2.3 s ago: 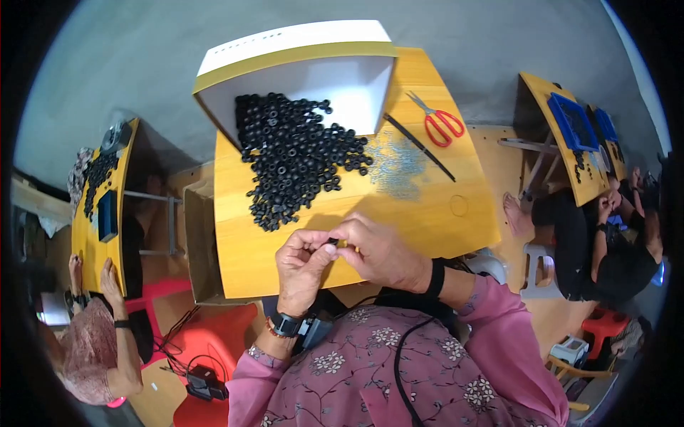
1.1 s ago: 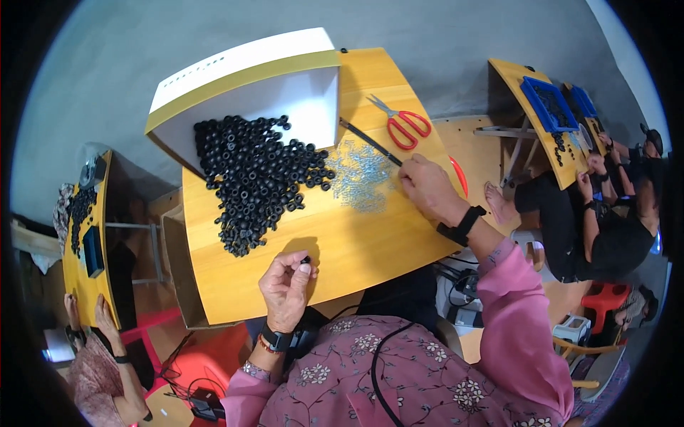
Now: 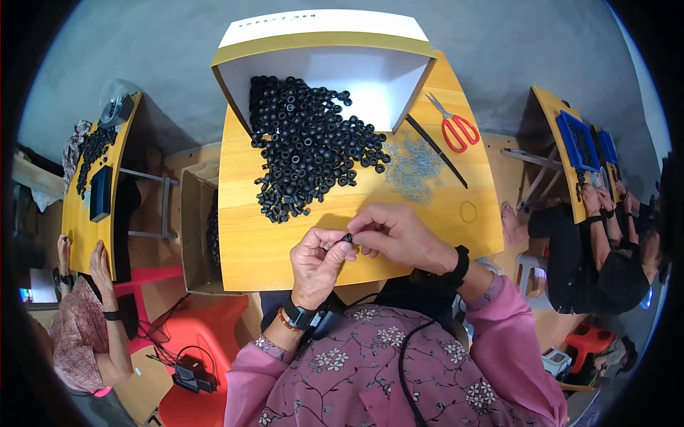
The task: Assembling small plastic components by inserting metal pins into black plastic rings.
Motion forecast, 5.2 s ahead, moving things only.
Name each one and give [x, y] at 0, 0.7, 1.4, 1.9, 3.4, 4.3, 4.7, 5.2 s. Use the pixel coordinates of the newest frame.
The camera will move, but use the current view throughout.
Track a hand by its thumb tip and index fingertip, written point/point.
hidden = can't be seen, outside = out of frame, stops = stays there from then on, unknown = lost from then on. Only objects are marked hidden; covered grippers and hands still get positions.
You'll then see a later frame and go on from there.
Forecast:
black plastic ring: [347, 238] [345, 242] [297, 238] [333, 233] [338, 237] [344, 244] [342, 246] [342, 239]
small black plastic plug: hidden hidden [315, 215] [354, 233] [342, 232] [346, 239] hidden hidden
left hand: [347, 244]/[344, 237] [345, 246]/[342, 238] [296, 242]/[294, 237] [332, 237]/[331, 230] [342, 243]/[333, 231] [342, 247]/[338, 238] [342, 246]/[339, 239] [340, 239]/[335, 236]
right hand: [355, 240]/[352, 233] [358, 236]/[350, 233] [318, 215]/[319, 210] [360, 235]/[356, 231] [348, 233]/[345, 229] [351, 239]/[352, 241] [351, 245]/[349, 245] [348, 254]/[344, 237]

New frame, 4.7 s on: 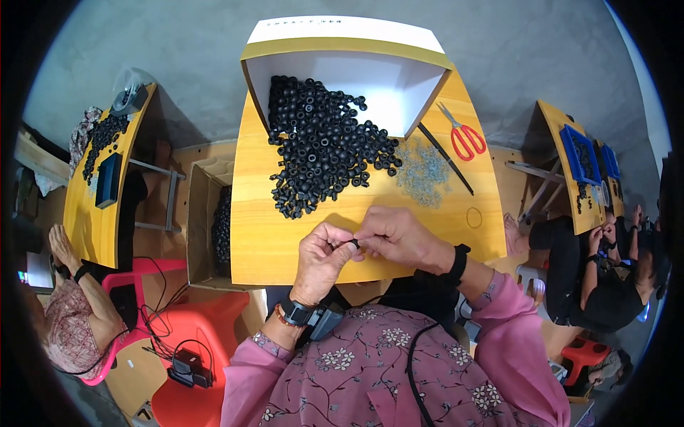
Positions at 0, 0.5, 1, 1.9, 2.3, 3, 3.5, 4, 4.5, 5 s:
right hand: [363, 243]/[361, 242] [361, 251]/[357, 234] [361, 250]/[361, 230] [361, 252]/[360, 230] [365, 250]/[360, 230] [362, 256]/[362, 235] stops

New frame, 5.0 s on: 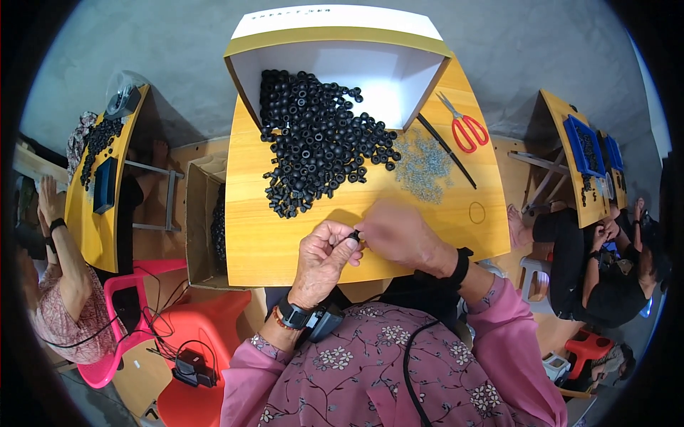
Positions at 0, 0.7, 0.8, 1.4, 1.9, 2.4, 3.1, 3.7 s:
black plastic ring: [354, 237] [354, 238] [353, 238] [354, 238] [353, 238] [351, 238] [352, 238] [334, 231]
left hand: [353, 240]/[354, 235] [353, 241]/[355, 237] [352, 238]/[355, 235] [350, 233]/[352, 235] [348, 234]/[352, 236] [347, 235]/[349, 238] [352, 241]/[355, 243] [331, 235]/[332, 231]
right hand: [367, 236]/[362, 231] [367, 242]/[364, 239] [367, 244]/[363, 238] [355, 250]/[360, 237] [355, 253]/[364, 241] [353, 251]/[353, 230] [354, 253]/[362, 242] [372, 258]/[372, 238]

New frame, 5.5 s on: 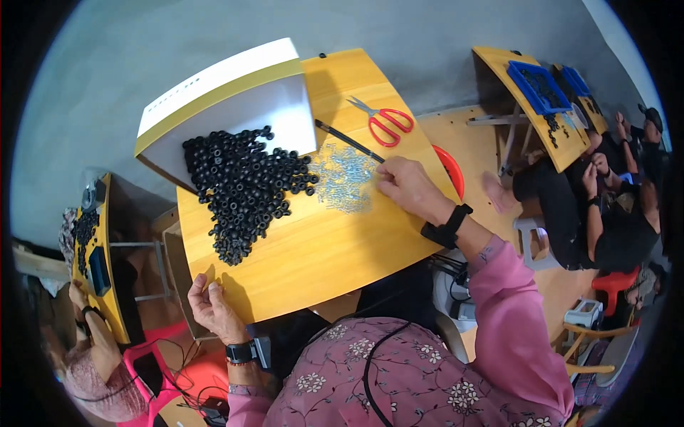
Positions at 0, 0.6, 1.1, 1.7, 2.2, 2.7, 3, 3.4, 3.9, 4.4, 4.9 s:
black plastic ring: hidden hidden hidden [249, 247] [278, 262] [280, 264] [283, 271] [282, 272] [277, 279] [261, 280] [264, 276]
small metal spring pin: hidden hidden hidden [382, 183] [285, 252] [279, 259] hidden hidden hidden hidden hidden
small black plastic plug: hidden hidden hidden hidden hidden hidden hidden hidden hidden [257, 248] [270, 270]
left hand: [212, 284]/[203, 276] [243, 260]/[239, 252] [251, 249]/[247, 240] [250, 252]/[244, 243] [270, 265]/[272, 255] [275, 268]/[271, 258] [281, 271]/[277, 266] [281, 275]/[273, 263] [279, 280]/[273, 271] [264, 282]/[258, 275] [265, 279]/[260, 271]
right hand: [385, 182]/[385, 176] [396, 182]/[393, 177] [398, 182]/[393, 176] [388, 194]/[382, 186] [299, 251]/[291, 247] [287, 258]/[278, 252] [291, 267]/[280, 261] [290, 271]/[280, 266] [284, 276]/[273, 273] [264, 251]/[264, 248] [281, 268]/[279, 264]

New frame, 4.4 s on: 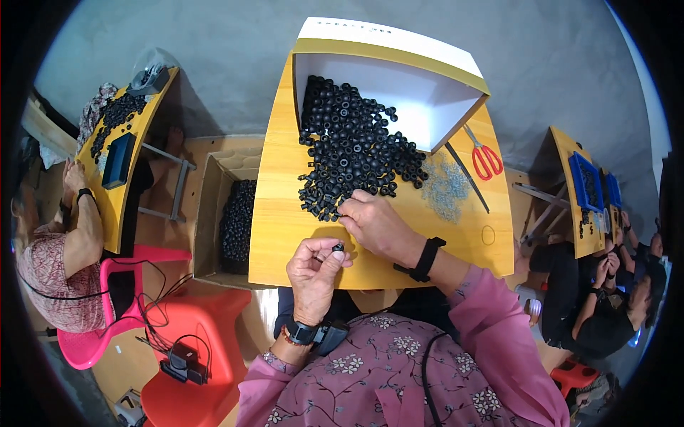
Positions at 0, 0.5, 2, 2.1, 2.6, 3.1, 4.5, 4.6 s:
black plastic ring: [338, 249] [343, 245] [360, 245] [359, 245] [358, 245] [361, 251] [368, 251] [368, 252]
small black plastic plug: [340, 215] [353, 241] [366, 240] [366, 240] [364, 242] hidden hidden hidden
left hand: [340, 252]/[335, 242] [344, 248]/[340, 239] [361, 248]/[357, 238] [361, 248]/[357, 239] [360, 249]/[357, 241] [361, 252]/[359, 244] [359, 250]/[366, 248] [359, 250]/[366, 250]
right hand: [346, 220]/[347, 218] [364, 244]/[365, 239] [376, 242]/[370, 235] [376, 242]/[371, 237] [373, 243]/[368, 239] [371, 249]/[361, 244] [369, 265]/[372, 240] [369, 266]/[371, 240]

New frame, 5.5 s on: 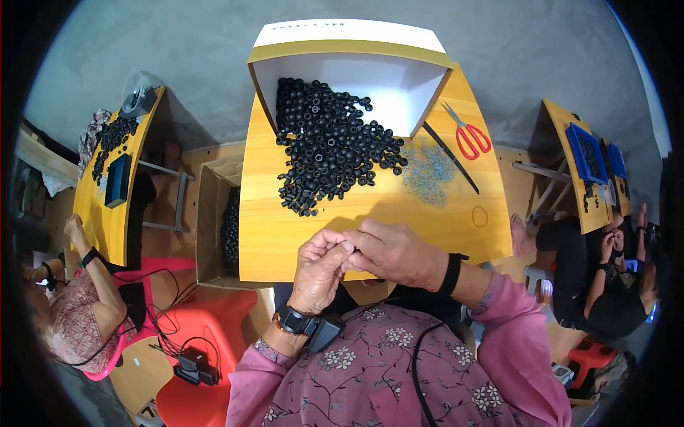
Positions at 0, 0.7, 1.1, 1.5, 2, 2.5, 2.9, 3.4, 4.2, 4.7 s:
right hand: [354, 261]/[348, 237] [355, 260]/[353, 235] [354, 261]/[354, 234] [355, 257]/[357, 241] [352, 260]/[363, 245] [354, 254]/[360, 239] [352, 255]/[353, 238] [356, 253]/[357, 235] [353, 247]/[363, 237] [361, 249]/[362, 242]

